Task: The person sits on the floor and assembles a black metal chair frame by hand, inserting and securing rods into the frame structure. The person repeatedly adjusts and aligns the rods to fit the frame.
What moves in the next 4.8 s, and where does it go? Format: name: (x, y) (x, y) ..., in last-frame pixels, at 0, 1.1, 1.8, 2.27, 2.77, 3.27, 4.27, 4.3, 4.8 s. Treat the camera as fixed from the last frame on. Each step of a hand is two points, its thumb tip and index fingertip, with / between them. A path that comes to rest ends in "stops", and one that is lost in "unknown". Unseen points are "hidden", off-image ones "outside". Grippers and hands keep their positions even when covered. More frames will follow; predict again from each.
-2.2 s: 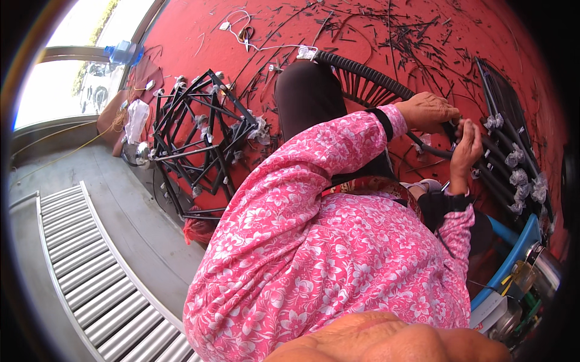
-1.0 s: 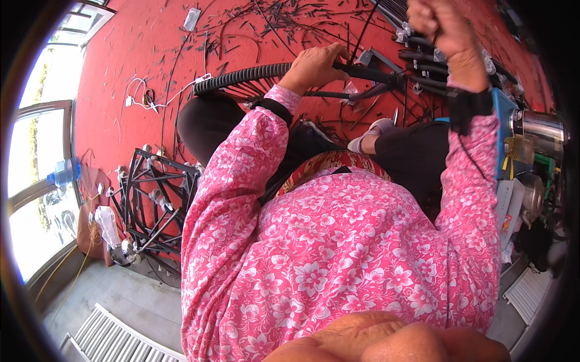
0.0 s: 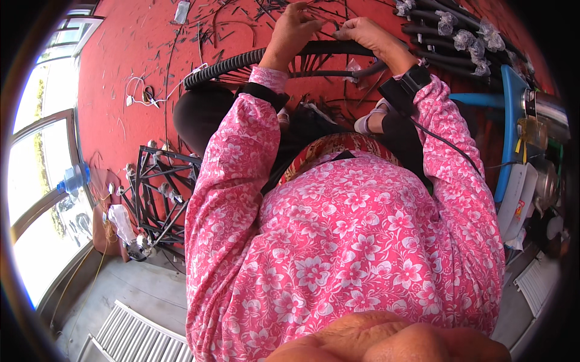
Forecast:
black metal chair frame with woven strips: (308, 62) (282, 64) (280, 64) (281, 63) (277, 62) (302, 65) (295, 43) (294, 40) (332, 5)
dark plastic rattan strip: (324, 23) (348, 14) (347, 14) (349, 29) (345, 61) (345, 91) hidden hidden hidden
left hand: (319, 25)/(306, 4) (340, 53)/(344, 32) (344, 53)/(342, 31) (344, 51)/(340, 29) (342, 47)/(340, 26) (333, 46)/(342, 29) (329, 5)/outside outside outside
right hand: (334, 36)/(338, 38) (336, 32)/(343, 38) (335, 34)/(344, 34) (363, 26)/(357, 30) (341, 59)/(342, 58) (337, 65)/(334, 65) unknown

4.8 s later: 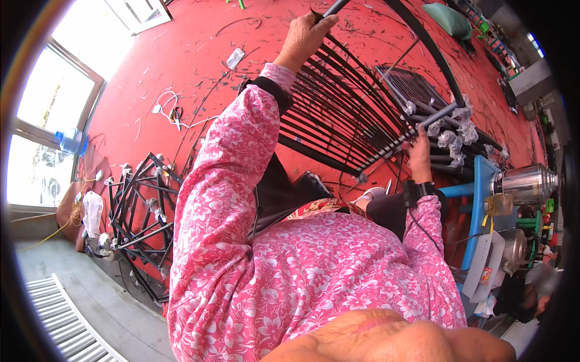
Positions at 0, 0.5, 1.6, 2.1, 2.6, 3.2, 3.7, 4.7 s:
black metal chair frame with woven strips: (358, 100) (392, 116) (366, 156) (357, 159) (351, 158) (358, 160) (357, 160) (355, 155)
grey pneumatic staple gun: (379, 139) (379, 139) (379, 139) (379, 139) (379, 139) (379, 139) (379, 139) (382, 153)
dark plastic rattan strip: hidden (284, 3) (311, 126) (314, 140) (309, 140) (327, 146) (326, 147) (322, 144)
left hand: (336, 19)/(325, 30) (309, 7)/(318, 13) (298, 118)/(299, 124) (304, 133)/(298, 137) (297, 133)/(293, 137) (316, 141)/(312, 144) (316, 143)/(311, 146) (312, 141)/(304, 144)
right hand: (421, 126)/(413, 126) (492, 111)/(484, 121) (400, 110)/(405, 122) (374, 112)/(378, 122) (382, 110)/(380, 118) (374, 111)/(375, 119) (384, 102)/(370, 115) (376, 161)/(388, 155)

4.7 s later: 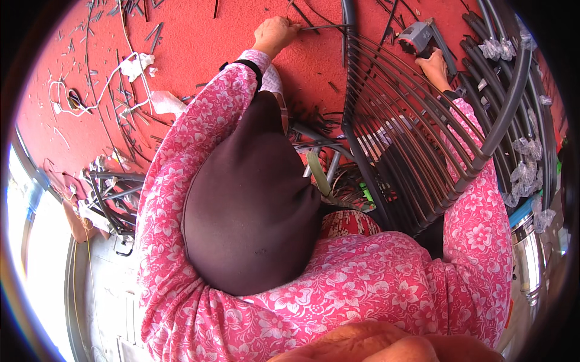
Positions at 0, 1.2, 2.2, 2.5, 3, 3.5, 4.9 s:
black metal chair frame with woven strips: (412, 127) (412, 127) (412, 127) (412, 127) (410, 116) (429, 136) (412, 168)
grey pneumatic staple gun: (425, 43) (395, 40) (389, 42) (404, 32) (403, 48) stops
left hand: (303, 26)/(286, 30) (301, 20)/(289, 32) (300, 19)/(290, 31) (300, 16)/(293, 27) outside/(396, 6) (472, 111)/(464, 81) (416, 72)/(404, 50)
right hand: (415, 57)/(433, 50) (392, 58)/(398, 50) (390, 54)/(391, 40) (394, 46)/(405, 38) (435, 67)/(434, 56) (482, 189)/(485, 179) (495, 212)/(490, 209)

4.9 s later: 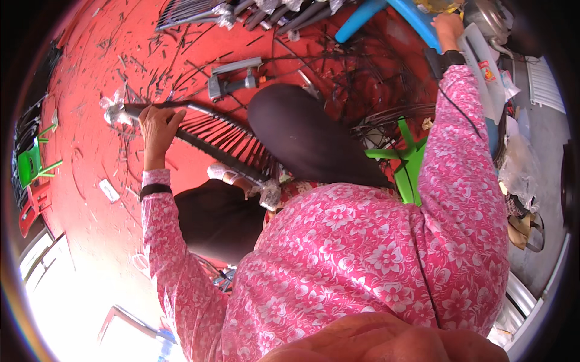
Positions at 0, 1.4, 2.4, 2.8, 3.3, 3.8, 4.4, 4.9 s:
black metal chair frame with woven strips: (213, 138) (204, 165) (184, 187) (184, 189) (166, 195) (150, 237) (159, 259) (160, 267)
yellow-handled cutting pliers: (446, 12) (213, 101) (240, 109) (248, 111) (254, 99) (227, 72) (101, 38) (180, 14)
left hand: (183, 113)/(174, 116) (172, 145)/(161, 156) (142, 166)/(102, 171) (116, 165)/(117, 164) (94, 179)/(106, 187) (99, 275)/(120, 277) (152, 325)/(159, 310) (126, 333)/(136, 316)
right hand: (438, 11)/(438, 18) (220, 81)/(236, 75) (255, 109)/(243, 95) (263, 105)/(249, 94) (267, 97)/(260, 89) (237, 63)/(228, 60) (109, 40)/(106, 35) (187, 19)/outside

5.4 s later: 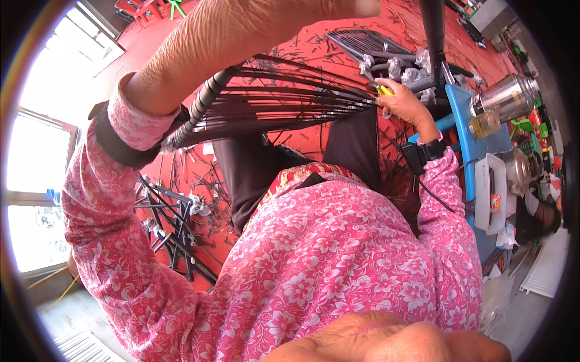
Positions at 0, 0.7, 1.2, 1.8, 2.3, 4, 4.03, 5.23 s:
black metal chair frame with woven strips: (290, 91) (321, 76) (319, 80) (317, 83) (411, 130) (337, 101) (337, 101) (328, 58)
yellow-handled cutting pliers: (382, 90) (376, 178) (412, 231) (388, 159) (376, 139) (373, 136) (372, 136) (423, 175)
left hand: (378, 10)/(345, 4) (409, 54)/(374, 23) unknown
right hand: (379, 100)/(377, 82) (378, 196)/(368, 177) (412, 252)/(405, 246) (383, 179)/(394, 157) (380, 156)/(393, 140) (382, 150)/(386, 140) (382, 148)/(386, 140) (428, 172)/(425, 171)

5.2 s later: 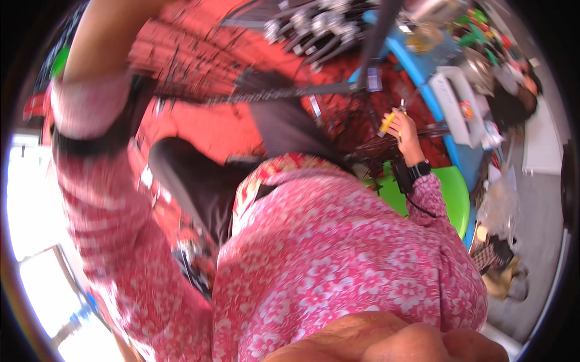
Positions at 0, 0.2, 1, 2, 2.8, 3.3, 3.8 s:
black metal chair frame with woven strips: (217, 63) (219, 64) (205, 104) (219, 97) (223, 97) stops
yellow-handled cutting pliers: (391, 119) (415, 84) (450, 38) (450, 38) hidden hidden hidden
dark plastic rattan strip: hidden hidden hidden (379, 131) (455, 138) (437, 109) (443, 103)
left hand: outside outside (123, 42)/(117, 63) (209, 51)/(199, 60) (214, 58)/(197, 67) (212, 57)/(195, 67) (216, 63)/(187, 55)
right hand: (395, 110)/(390, 110) (423, 76)/(416, 77) (439, 64)/(435, 65) (344, 148)/(349, 151) (431, 131)/(436, 134) (423, 130)/(424, 133) (421, 116)/(422, 120)

